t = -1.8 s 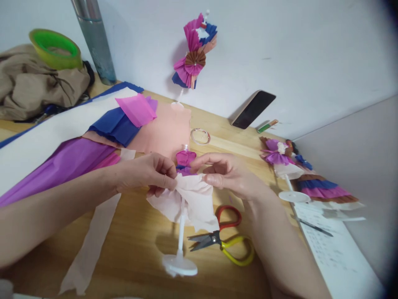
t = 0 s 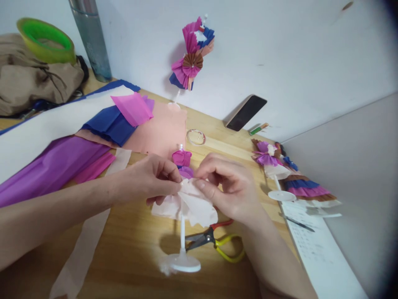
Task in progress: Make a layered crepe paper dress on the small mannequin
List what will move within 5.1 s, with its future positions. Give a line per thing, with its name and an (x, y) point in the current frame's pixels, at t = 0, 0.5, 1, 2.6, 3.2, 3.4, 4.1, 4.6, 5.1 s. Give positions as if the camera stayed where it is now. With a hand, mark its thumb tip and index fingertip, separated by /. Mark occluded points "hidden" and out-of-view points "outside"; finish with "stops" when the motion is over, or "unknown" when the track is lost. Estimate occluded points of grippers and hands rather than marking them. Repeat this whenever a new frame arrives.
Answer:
small mannequin in pink, purple and white crepe paper dress: (183, 198) (184, 196) (184, 199) (188, 198) (191, 196) stops
left hand: (182, 193)/(176, 194) (178, 189)/(175, 188) (185, 197)/(171, 202) unknown
right hand: (194, 179)/(195, 185) (205, 162)/(198, 165) (200, 172)/(194, 172) (197, 156)/(195, 158) (196, 173)/(193, 174) (196, 176)/(191, 163) (206, 177)/(191, 166) (206, 174)/(187, 164) (205, 165)/(189, 163)

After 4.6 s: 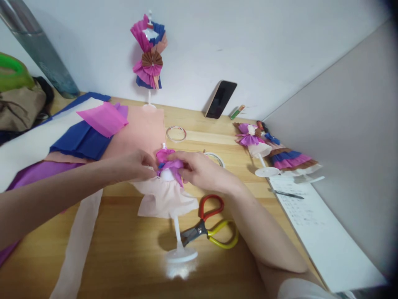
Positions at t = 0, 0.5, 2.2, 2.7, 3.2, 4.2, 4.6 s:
left hand: (157, 177)/(155, 178) (153, 181)/(159, 181) (171, 188)/(165, 194) (174, 192)/(173, 193) (170, 183)/(166, 181) (165, 188)/(178, 182) (156, 181)/(160, 182)
right hand: (183, 171)/(163, 165) (180, 163)/(165, 164) (181, 177)/(185, 177) (183, 178)/(184, 180) (184, 176)/(185, 176) (185, 173)/(186, 175) (179, 178)/(182, 180)

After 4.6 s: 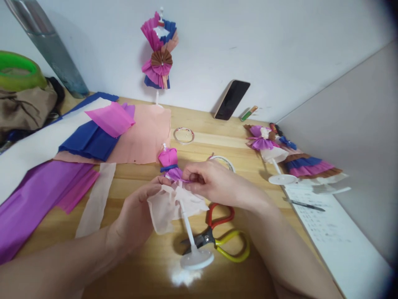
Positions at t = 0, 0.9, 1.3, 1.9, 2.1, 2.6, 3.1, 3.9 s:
left hand: (164, 186)/(168, 188) (166, 182)/(168, 185) (166, 188)/(163, 188) (160, 185)/(157, 190) (157, 181)/(160, 187) (162, 177)/(164, 176) (164, 179)/(162, 176) (162, 184)/(158, 181)
right hand: (187, 183)/(191, 186) (175, 180)/(177, 177) (179, 177)/(178, 186) (175, 177)/(178, 183) (176, 178)/(178, 184) (174, 172)/(180, 178) (168, 179)/(175, 187) (182, 179)/(189, 187)

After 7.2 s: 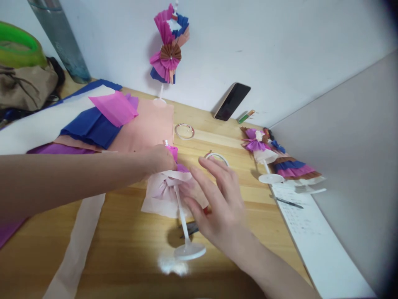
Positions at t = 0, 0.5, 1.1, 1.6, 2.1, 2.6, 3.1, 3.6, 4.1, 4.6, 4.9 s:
right hand: (192, 192)/(186, 170) (196, 178)/(188, 177) (201, 176)/(188, 173) (202, 173)/(193, 170) (196, 171)/(192, 170) (197, 171)/(193, 169) (197, 172)/(189, 166) (196, 174)/(186, 168) (192, 203)/(186, 183) (191, 216)/(184, 210) (188, 211)/(180, 195)

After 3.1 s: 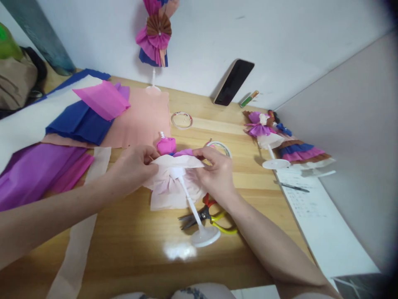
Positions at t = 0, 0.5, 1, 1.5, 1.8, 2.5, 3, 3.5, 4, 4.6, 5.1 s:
small mannequin in pink, purple and white crepe paper dress: (180, 179) (179, 180) (177, 183) (178, 184) (179, 183) (161, 168) (165, 170) (167, 171) (165, 170) (166, 168) (170, 168)
left hand: (160, 172)/(162, 169) (160, 177)/(166, 167) (165, 180)/(161, 177) (162, 179)/(157, 176) (172, 187)/(166, 183) (159, 181)/(162, 145) (151, 164)/(168, 147) (159, 166)/(162, 158) (159, 160)/(159, 165) (157, 152)/(159, 158) (167, 160)/(170, 158)
right hand: (195, 163)/(187, 158) (194, 165)/(183, 160) (189, 198)/(179, 178) (190, 209)/(183, 204) (187, 204)/(178, 188) (148, 199)/(155, 181) (175, 161)/(166, 134) (178, 154)/(170, 151) (183, 146)/(185, 151) (175, 151)/(175, 144) (178, 143)/(181, 147)

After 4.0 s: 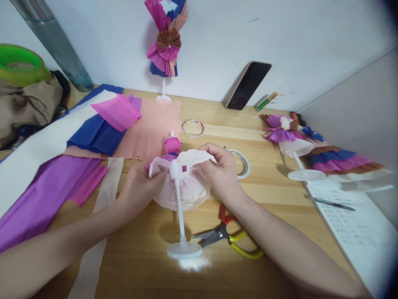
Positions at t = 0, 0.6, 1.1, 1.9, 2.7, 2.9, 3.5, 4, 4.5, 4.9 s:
small mannequin in pink, purple and white crepe paper dress: (177, 183) (178, 181) (182, 181) (190, 179) (181, 178) (171, 177) (171, 182) stops
scissors with red and yellow handles: (221, 232) (221, 232) (221, 232) (221, 232) (221, 232) (220, 229) (273, 227) (255, 196) (239, 167) (235, 162)
left hand: (170, 172)/(171, 177) (168, 164)/(171, 170) (179, 172)/(182, 170) (204, 197)/(202, 181) (179, 146)/(178, 144) (176, 138)/(173, 120) (183, 142)/(185, 151) (197, 144)/(191, 150) (198, 144)/(192, 149) (198, 144)/(194, 148)
right hand: (196, 157)/(198, 163) (187, 163)/(186, 155) (190, 154)/(193, 158) (202, 150)/(206, 159) (244, 217)/(233, 221) (251, 234)/(222, 220) (286, 244)/(255, 207) unknown

